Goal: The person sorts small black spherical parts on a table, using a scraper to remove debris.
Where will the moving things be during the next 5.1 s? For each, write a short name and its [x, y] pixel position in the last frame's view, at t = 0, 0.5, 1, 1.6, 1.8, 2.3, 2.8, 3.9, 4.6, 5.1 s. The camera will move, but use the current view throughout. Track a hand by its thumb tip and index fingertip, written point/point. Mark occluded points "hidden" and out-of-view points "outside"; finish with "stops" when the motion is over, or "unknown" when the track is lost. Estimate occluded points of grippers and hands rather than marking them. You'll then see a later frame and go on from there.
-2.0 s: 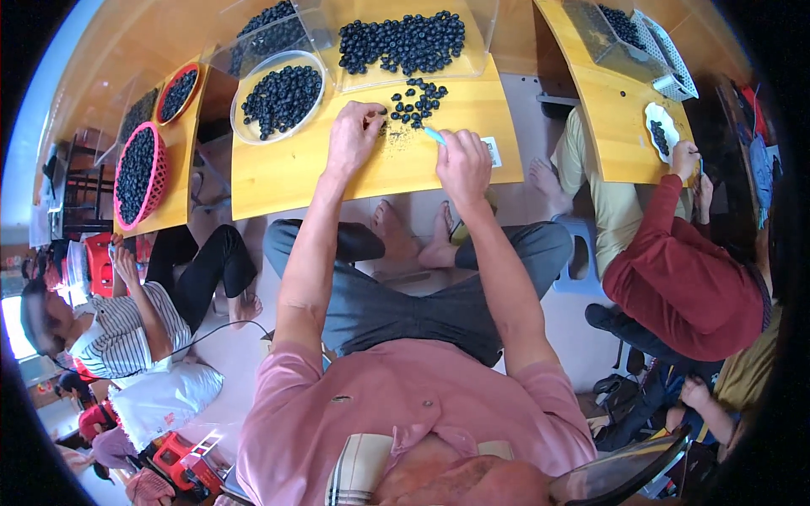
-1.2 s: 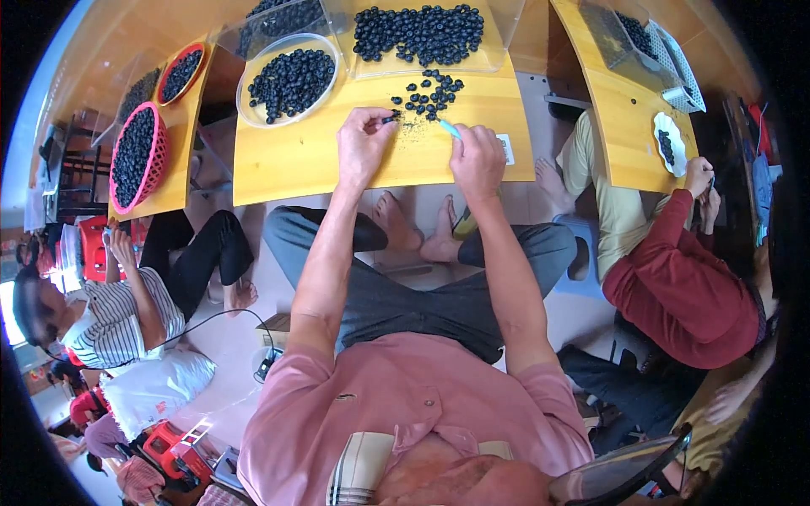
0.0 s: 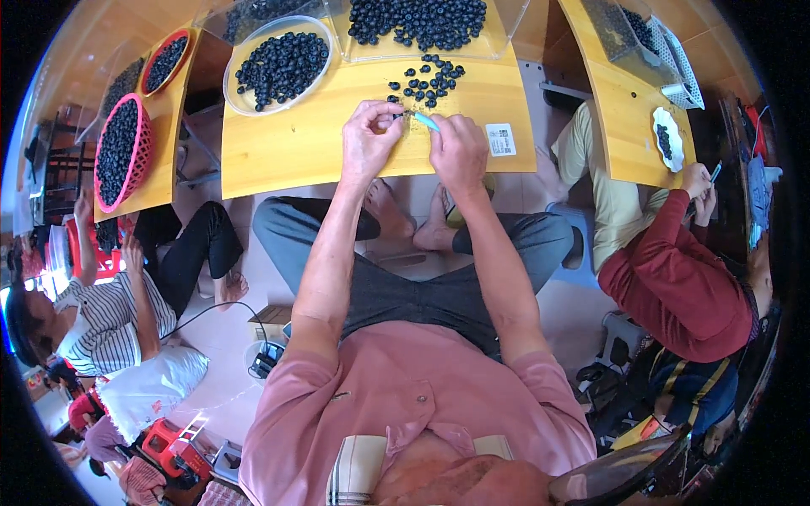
small black round part: [392, 99] [392, 99] [392, 99] [392, 99] [392, 99] [392, 99] [392, 99] [394, 111] [402, 118] [404, 117]
left hand: [401, 121]/[399, 110] [404, 121]/[398, 104] [405, 124]/[400, 104] [406, 124]/[401, 102] [407, 124]/[398, 101] [405, 121]/[399, 99] [345, 91]/[345, 84] [398, 118]/[394, 104] [405, 124]/[399, 103] [407, 122]/[396, 102]

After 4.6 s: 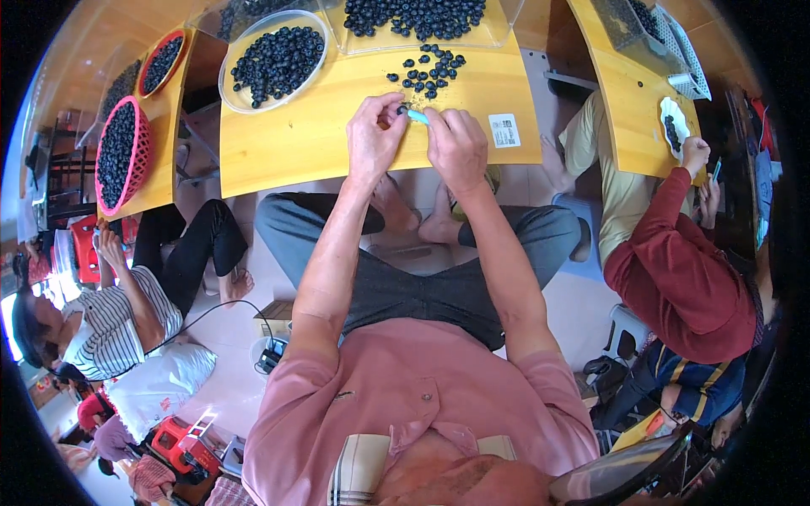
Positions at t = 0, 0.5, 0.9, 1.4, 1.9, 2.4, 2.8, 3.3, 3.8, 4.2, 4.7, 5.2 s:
small black round part: [392, 77] [392, 77] [392, 77] [392, 77] [392, 77] [392, 77] [391, 76] [395, 103] [402, 110] [404, 110] [400, 107] hidden
left hand: [405, 116]/[399, 95] [407, 114]/[396, 93] [407, 116]/[397, 94] [407, 117]/[392, 93] [398, 112]/[393, 98] [323, 63]/[327, 47] [389, 84]/[394, 69] [398, 109]/[390, 99] [405, 115]/[397, 96] [407, 117]/[400, 96] [403, 115]/[396, 95] [362, 97]/[358, 85]

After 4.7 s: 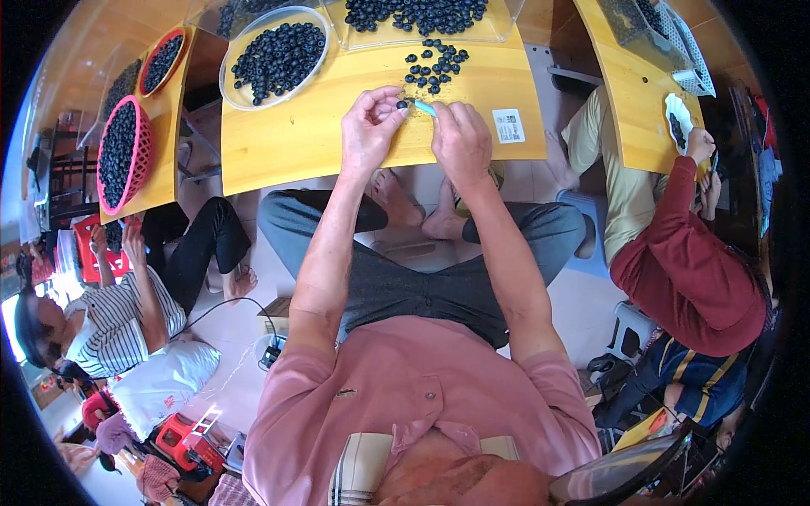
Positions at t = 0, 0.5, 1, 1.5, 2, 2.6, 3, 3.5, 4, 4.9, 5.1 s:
small black round part: hidden hidden hidden [429, 81] [377, 92] [403, 108] [405, 109] [405, 109] [400, 106] hidden hidden
left hand: [405, 111]/[398, 92] [363, 94]/[360, 81] [416, 83]/[422, 76] [421, 86]/[427, 71] [378, 94]/[375, 84] [405, 112]/[400, 93] [407, 115]/[401, 94] [405, 113]/[390, 95] [403, 113]/[398, 99] [360, 64]/[361, 49] [404, 81]/[400, 69]

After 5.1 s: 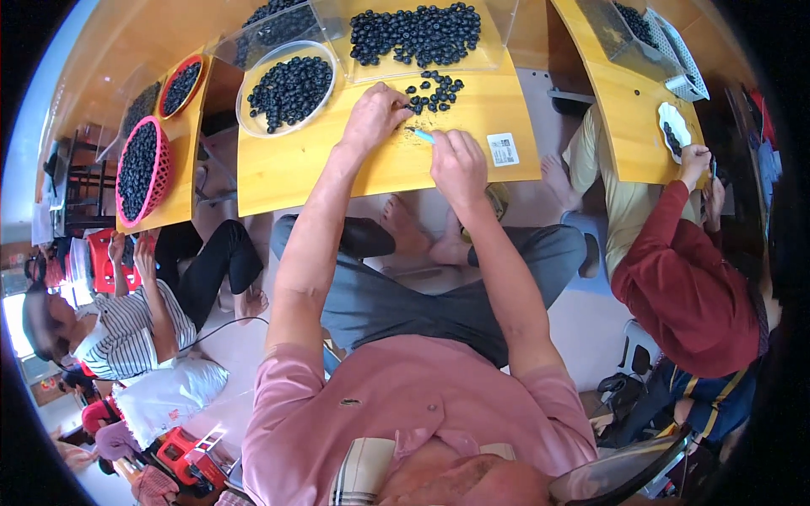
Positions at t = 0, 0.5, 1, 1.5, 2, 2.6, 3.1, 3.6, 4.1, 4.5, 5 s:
small black round part: [409, 108] [393, 129] [405, 137] [406, 138] [404, 137] [406, 138] [402, 136] hidden hidden hidden hidden
small black round part: [410, 90] [410, 90] [410, 90] [410, 90] [410, 90] [410, 90] [410, 90] [410, 90] [408, 88] [398, 103] [385, 124]
left hand: [406, 111]/[402, 99] [396, 134]/[392, 123] [407, 142]/[400, 123] [410, 143]/[402, 124] [408, 141]/[394, 120] [409, 143]/[397, 125] [404, 141]/[402, 131] [302, 88]/[302, 75] [410, 93]/[415, 83] [400, 113]/[396, 105] [394, 126]/[394, 115]

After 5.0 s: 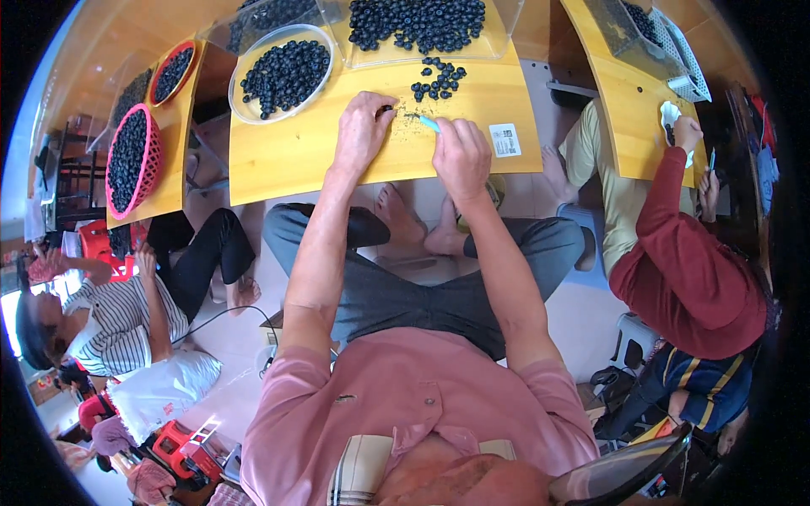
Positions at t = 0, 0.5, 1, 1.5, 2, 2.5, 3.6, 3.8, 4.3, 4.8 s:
small black round part: [383, 110] [385, 112] [404, 119] [407, 122] [406, 122] [391, 115] hidden hidden hidden hidden
small black round part: [419, 97] [419, 97] [419, 97] [419, 97] [419, 97] [419, 97] [404, 102] [400, 114] [404, 122] [405, 123]
left hand: [393, 113]/[392, 101] [389, 115]/[387, 104] [406, 126]/[400, 111] [409, 129]/[402, 109] [409, 128]/[399, 108] [394, 122]/[387, 108] [410, 105]/[405, 95] [401, 119]/[396, 109] [407, 126]/[400, 110] [408, 128]/[398, 109]

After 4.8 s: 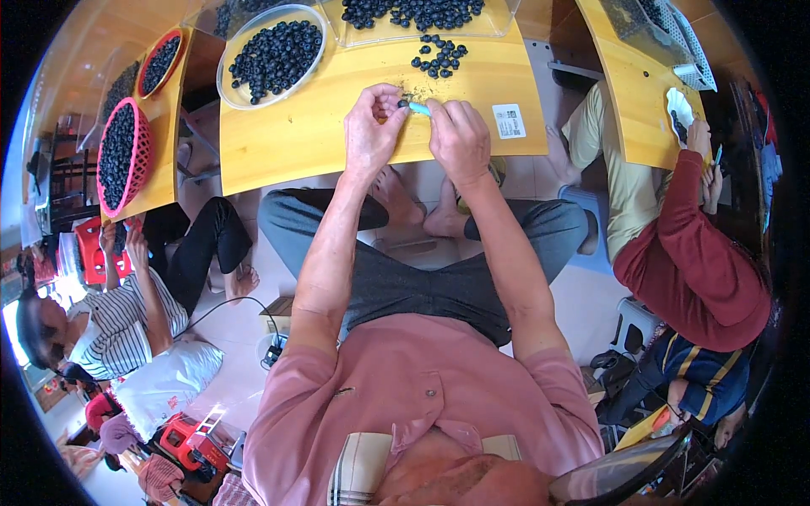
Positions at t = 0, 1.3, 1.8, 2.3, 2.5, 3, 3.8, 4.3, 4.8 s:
small black round part: [416, 62] [416, 62] [414, 62] [398, 65] [390, 68] [401, 98] stops
left hand: [406, 109]/[395, 89] [309, 68]/[311, 54] [404, 68]/[415, 55] [402, 73]/[405, 60] [397, 75]/[396, 62] [404, 103]/[397, 89] stops

